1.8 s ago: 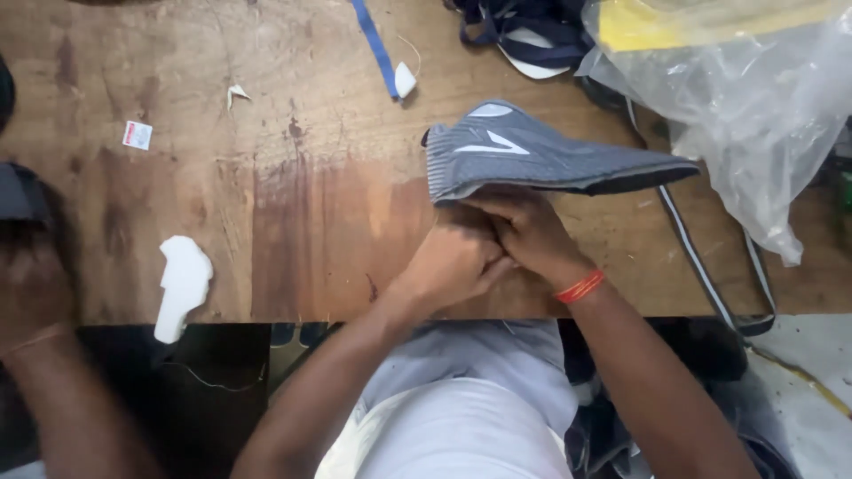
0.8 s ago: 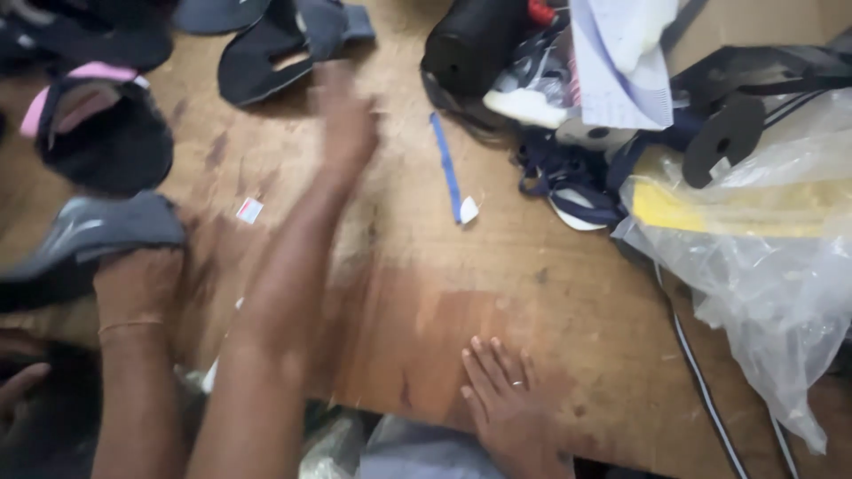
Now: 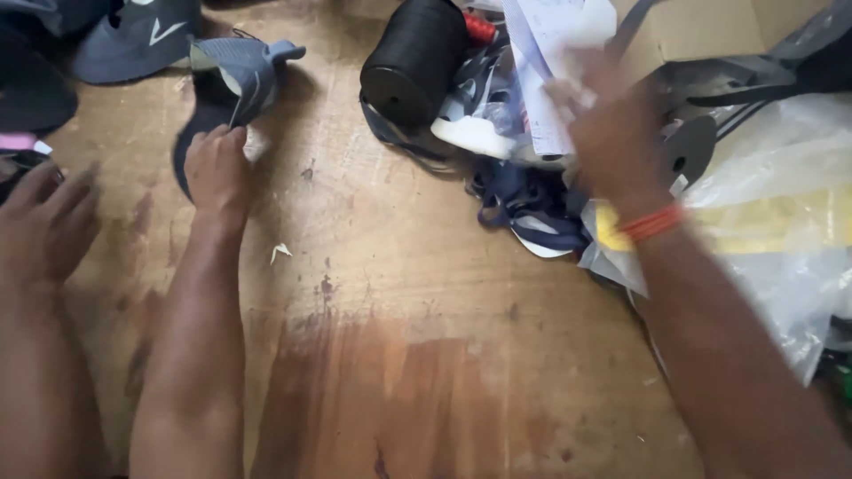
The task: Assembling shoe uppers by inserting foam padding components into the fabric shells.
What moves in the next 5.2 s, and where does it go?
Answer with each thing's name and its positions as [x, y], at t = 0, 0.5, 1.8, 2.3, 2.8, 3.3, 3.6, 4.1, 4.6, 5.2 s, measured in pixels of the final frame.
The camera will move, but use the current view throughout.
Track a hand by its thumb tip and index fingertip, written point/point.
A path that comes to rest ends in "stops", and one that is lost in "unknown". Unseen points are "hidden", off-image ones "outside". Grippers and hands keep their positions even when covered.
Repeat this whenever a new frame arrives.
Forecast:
grey shoe upper: [233, 90] [508, 387] outside [480, 391] [541, 338] [535, 324] [527, 309] [545, 295] [554, 331] [528, 372]
left hand: [236, 150]/[244, 142] [418, 341]/[414, 319] [565, 415]/[574, 373] [497, 394]/[505, 369] [507, 330]/[510, 311] [497, 352]/[494, 338] [521, 363]/[514, 309] [529, 364]/[515, 318] [535, 349]/[534, 322] [527, 389]/[541, 345]
right hand: [538, 111]/[554, 95] [582, 343]/[631, 283] [581, 419]/[566, 388] [506, 433]/[509, 452] [539, 353]/[541, 319] [523, 329]/[534, 322] [515, 326]/[515, 325] [506, 293]/[516, 279] [542, 331]/[532, 327] [540, 349]/[522, 318]

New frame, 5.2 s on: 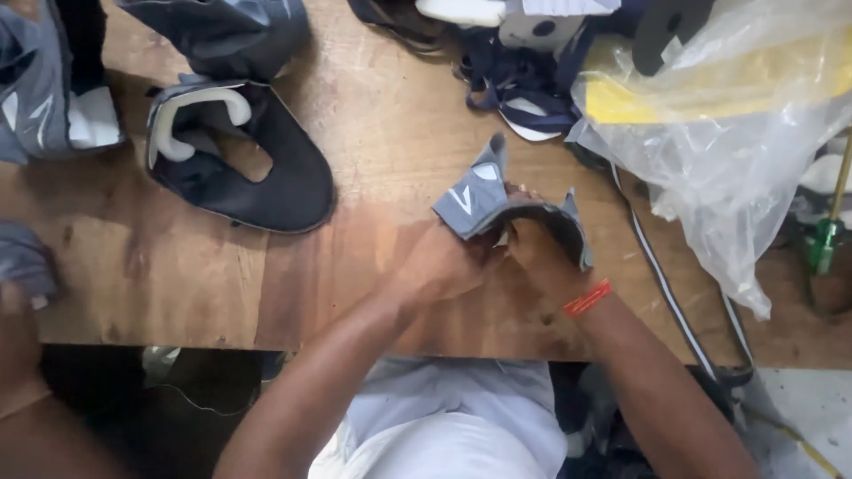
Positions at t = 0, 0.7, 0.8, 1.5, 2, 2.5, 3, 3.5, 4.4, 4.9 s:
grey shoe upper: [506, 206] [497, 171] [493, 167] [510, 222] [508, 210] [513, 184] [486, 194] [471, 194] [491, 211] [519, 206]
left hand: [505, 250]/[519, 208] [467, 193]/[473, 183] [464, 206]/[474, 186] [504, 295]/[532, 273] [469, 252]/[483, 233] [502, 243]/[519, 228] [466, 254]/[477, 230] [462, 210]/[462, 192] [462, 285]/[470, 270] [477, 267]/[488, 235]
right hand: [518, 222]/[501, 192] [506, 250]/[497, 236] [509, 250]/[498, 241] [496, 244]/[491, 206] [510, 234]/[507, 200] [516, 243]/[508, 206] [499, 230]/[487, 207] [488, 238]/[478, 217] [522, 245]/[519, 229] [503, 232]/[494, 200]

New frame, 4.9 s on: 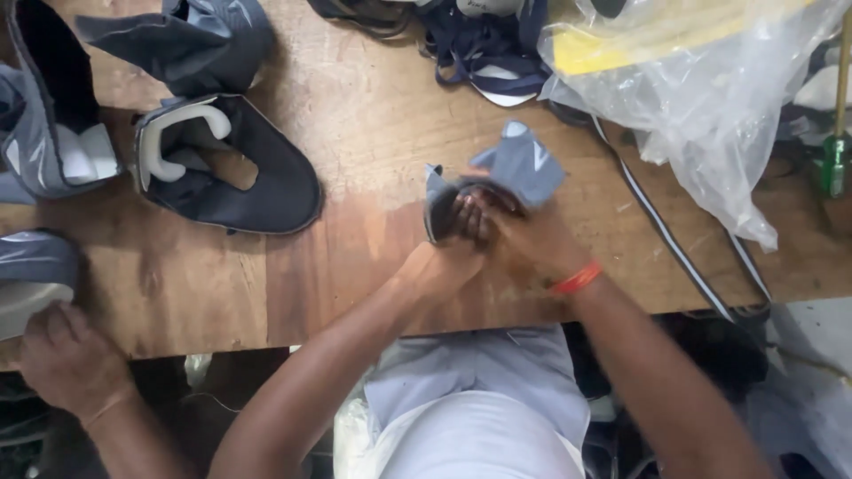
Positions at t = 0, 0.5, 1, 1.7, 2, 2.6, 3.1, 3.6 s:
grey shoe upper: [499, 180] [408, 181] [414, 198] [442, 188] [429, 176] [452, 189] [455, 204] [433, 191]
left hand: [466, 247]/[473, 213] [416, 200]/[423, 167] [432, 224]/[439, 188] [453, 183]/[455, 156] [448, 169]/[451, 145] [453, 217]/[443, 177] [445, 245]/[446, 206] [467, 249]/[487, 216]
right hand: [485, 209]/[472, 177] [462, 204]/[454, 186] [447, 226]/[444, 210] [479, 218]/[473, 202] [476, 201]/[479, 193] [453, 255]/[466, 203] [469, 225]/[469, 206] [490, 170]/[481, 125]

